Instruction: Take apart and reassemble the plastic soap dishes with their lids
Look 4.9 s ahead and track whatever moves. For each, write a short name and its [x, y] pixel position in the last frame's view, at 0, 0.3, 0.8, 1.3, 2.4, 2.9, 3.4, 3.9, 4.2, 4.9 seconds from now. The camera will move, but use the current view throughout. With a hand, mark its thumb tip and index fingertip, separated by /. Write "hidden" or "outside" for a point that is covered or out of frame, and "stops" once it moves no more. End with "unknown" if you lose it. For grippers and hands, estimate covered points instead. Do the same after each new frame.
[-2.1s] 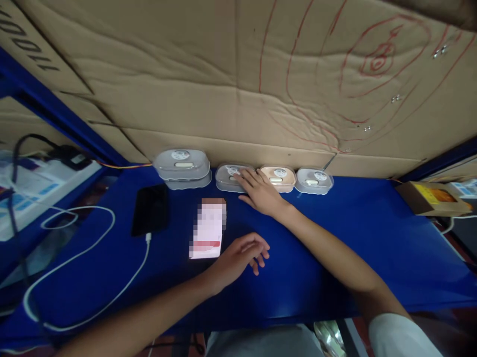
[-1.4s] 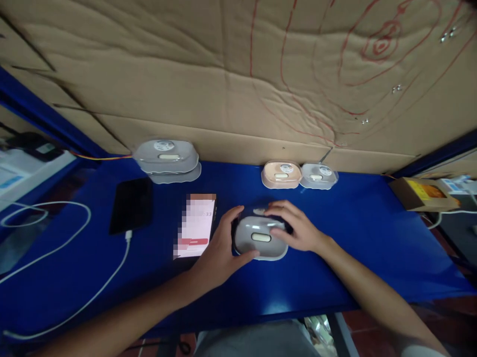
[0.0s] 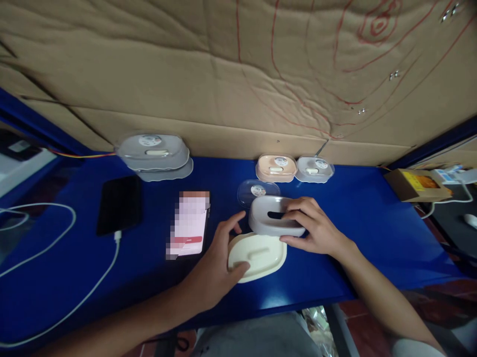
grey slotted soap dish tray: [276, 215] [276, 212] [259, 239] [249, 255] [251, 227] [240, 233] [248, 228] [247, 229] [247, 227] [247, 224]
clear lid of grey soap dish: [258, 192] [258, 192] [258, 192] [258, 192] [258, 192] [261, 199] [271, 202] [249, 221] stops
cream base of grey soap dish: [257, 256] [244, 236] [231, 199] [240, 206] [249, 226] [242, 233] [250, 227] hidden hidden hidden
left hand: [247, 264]/[243, 215] [231, 225]/[235, 220] [208, 201]/[221, 187] [221, 205]/[240, 199] [246, 239]/[253, 216] [222, 208]/[238, 215] [232, 212]/[248, 215] [232, 214]/[250, 214] [236, 215]/[248, 214] [230, 212]/[247, 210]
right hand: [282, 240]/[281, 221] [277, 241]/[276, 224] [268, 283]/[263, 251] [265, 275]/[250, 269] [271, 243]/[249, 241] [268, 223]/[268, 198] [287, 212]/[277, 198] [266, 250]/[260, 219] [266, 245]/[258, 217] [268, 240]/[260, 218]

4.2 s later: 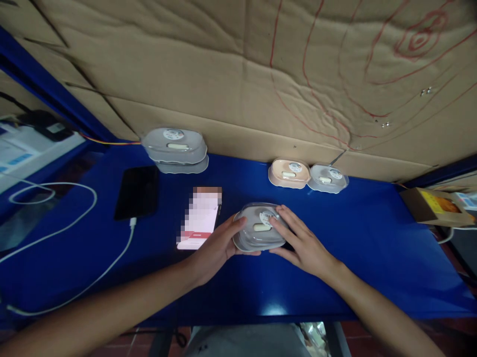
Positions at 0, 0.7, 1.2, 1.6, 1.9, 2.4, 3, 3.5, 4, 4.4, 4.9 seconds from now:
grey slotted soap dish tray: [260, 229] [261, 227] [260, 226] [261, 228] [259, 225] [257, 208] [247, 172] stops
clear lid of grey soap dish: [262, 223] [261, 221] [260, 221] [262, 222] [260, 220] [258, 202] [248, 166] stops
peach slotted soap dish tray: [288, 175] [288, 175] [288, 175] [288, 175] [288, 175] [288, 175] [289, 175] [281, 245] [275, 249] [269, 237] [287, 210]
clear lid of peach soap dish: [289, 170] [289, 170] [289, 170] [289, 170] [289, 170] [289, 170] [291, 170] [284, 219] [289, 178] stops
cream base of peach soap dish: hidden hidden hidden hidden hidden hidden hidden [280, 245] [274, 249] [266, 246] [260, 241]
left hand: [249, 216]/[260, 216] [243, 212]/[258, 212] [238, 209]/[258, 212] [240, 213]/[259, 215] [237, 211]/[255, 210] [234, 215]/[253, 219] [249, 224]/[260, 235] [258, 277]/[259, 224] [259, 271]/[263, 250] [261, 254]/[254, 219] [254, 239]/[252, 216]
right hand: [273, 249]/[270, 220] [276, 245]/[272, 222] [279, 244]/[272, 223] [275, 250]/[271, 221] [275, 244]/[269, 220] [267, 225]/[261, 201] [272, 189]/[277, 163] [283, 245]/[278, 214] [284, 204]/[276, 190] [272, 265]/[265, 242] [292, 228]/[286, 213]

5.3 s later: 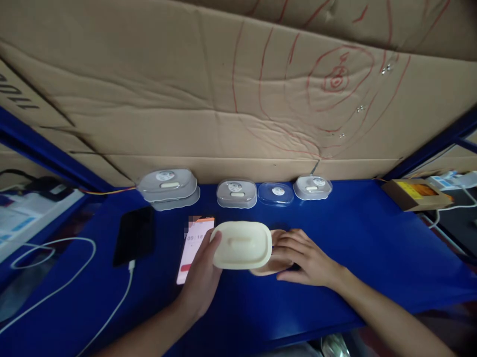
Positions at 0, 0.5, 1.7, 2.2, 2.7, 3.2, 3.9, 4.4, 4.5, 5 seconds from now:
peach slotted soap dish tray: [273, 258] [267, 284] [248, 231] [261, 247] [262, 250] [267, 255] [265, 260] [264, 261] [264, 257] [273, 199]
clear lid of peach soap dish: [276, 193] [276, 193] [276, 193] [276, 193] [276, 193] [290, 215] [267, 255] [266, 256] [265, 252] [274, 194]
cream base of peach soap dish: [241, 245] [262, 254] [265, 260] [261, 250] [263, 250] [267, 254] hidden hidden hidden hidden
left hand: [223, 230]/[227, 229] [259, 273]/[240, 228] [225, 232]/[229, 223] [257, 271]/[246, 233] [258, 278]/[259, 243] [254, 279]/[258, 243] [263, 291]/[255, 234] [264, 291]/[254, 236] [262, 282]/[250, 234] [255, 278]/[264, 262]
right hand: [278, 279]/[271, 254] [280, 276]/[271, 246] [284, 268]/[276, 239] [282, 263]/[276, 226] [287, 228]/[282, 205] [284, 229]/[284, 204] [269, 294]/[259, 254] [267, 300]/[259, 254] [269, 286]/[260, 253] [276, 212]/[270, 193]

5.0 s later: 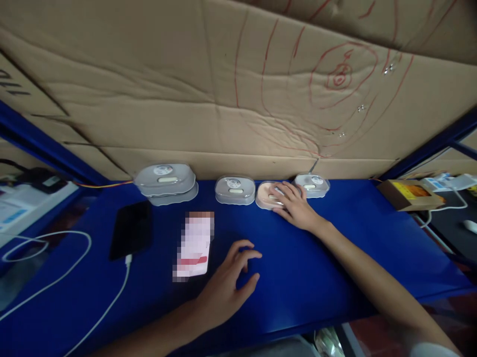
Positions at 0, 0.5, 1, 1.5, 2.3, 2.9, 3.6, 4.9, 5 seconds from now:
grey slotted soap dish tray: [235, 191] [235, 191] [235, 191] [235, 191] [251, 227] [268, 265] [261, 262] [261, 294] [261, 293]
clear lid of grey soap dish: [235, 185] [235, 185] [235, 185] [235, 185] [250, 221] [273, 223] [254, 213] stops
cream base of grey soap dish: hidden hidden hidden hidden hidden [268, 264] [260, 281] [253, 255] [251, 251]
peach slotted soap dish tray: [272, 196] [272, 189] [272, 189] [256, 189] [261, 188] stops
clear lid of peach soap dish: [273, 191] [273, 184] [273, 184] [257, 184] [262, 182] stops
grey soap dish with clear lid: [312, 185] [317, 193] [306, 191] [293, 186] [297, 185] stops
left hand: [252, 274]/[262, 258] [254, 277]/[264, 269] [255, 279]/[265, 273] [255, 283]/[266, 278] [249, 270]/[261, 256] [254, 293]/[256, 241] [263, 297]/[251, 239] [253, 258]/[242, 234] [251, 253]/[240, 232]
right hand: [274, 209]/[269, 191] [320, 203]/[319, 187] [304, 200]/[306, 183] [281, 192]/[285, 175] [262, 247]/[261, 231] [283, 239]/[282, 222] [273, 292]/[265, 262] [280, 315]/[274, 277] [278, 316]/[268, 279]

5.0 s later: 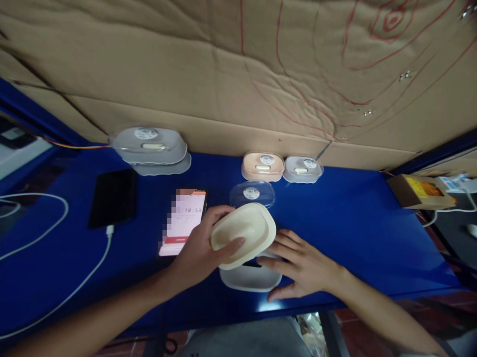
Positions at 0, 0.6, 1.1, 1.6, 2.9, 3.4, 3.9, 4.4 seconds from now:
grey slotted soap dish tray: [251, 276] [264, 295] [254, 238] [249, 228] [249, 241] [246, 235] stops
clear lid of grey soap dish: [252, 195] [252, 195] [252, 195] [252, 195] [272, 204] [248, 232] stops
cream base of grey soap dish: [244, 235] [244, 237] [252, 234] [249, 227] [250, 241] hidden hidden hidden
left hand: [244, 237]/[234, 213] [246, 239]/[244, 215] [231, 216]/[247, 213] [231, 216]/[238, 206] [235, 218]/[246, 225] [233, 214]/[246, 217] [237, 220]/[239, 209] [234, 215]/[241, 212]
right hand: [266, 301]/[259, 264] [289, 338]/[286, 310] [273, 262]/[263, 251] [273, 245]/[261, 231] [287, 220]/[281, 204] [269, 257]/[259, 239] [271, 254]/[258, 233] [265, 258]/[256, 232]

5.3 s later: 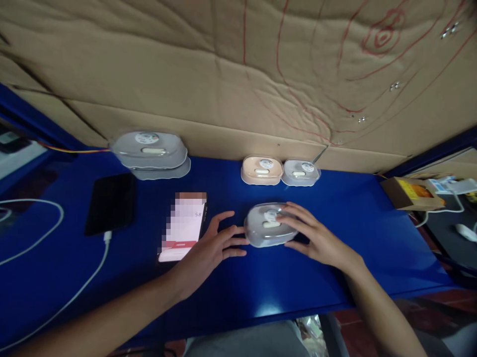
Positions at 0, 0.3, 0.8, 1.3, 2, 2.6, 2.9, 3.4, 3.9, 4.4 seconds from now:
grey slotted soap dish tray: [270, 226] [320, 205] [336, 181] [309, 175] stops
clear lid of grey soap dish: [270, 220] [321, 200] [336, 176] [310, 170] stops
peach slotted soap dish tray: [262, 172] [262, 172] [262, 172] [230, 170] [255, 228] [259, 245] [255, 241] [270, 225] [248, 254] [223, 286]
clear lid of peach soap dish: [262, 166] [262, 166] [262, 166] [231, 163] [255, 223] [277, 201] stops
cream base of peach soap dish: hidden hidden hidden hidden hidden [260, 245] [244, 264] [256, 269] [252, 249] [241, 221]
grey soap dish with clear lid: [300, 174] [300, 174] [300, 174] [274, 172] stops
left hand: [238, 222]/[235, 214] [241, 227]/[241, 220] [243, 229]/[246, 231] [246, 237]/[249, 238] [245, 254]/[249, 226] [248, 265]/[248, 223] [253, 268]/[243, 218] [244, 288]/[264, 258] [246, 279]/[243, 236] [242, 233]/[230, 208]
right hand: [287, 243]/[276, 221] [332, 216]/[328, 202] [344, 189]/[344, 176] [303, 177]/[310, 159] [259, 251]/[254, 234] [281, 224]/[274, 206] [259, 272]/[252, 244] [270, 248]/[270, 232] [263, 281]/[263, 261] [252, 305]/[243, 286]

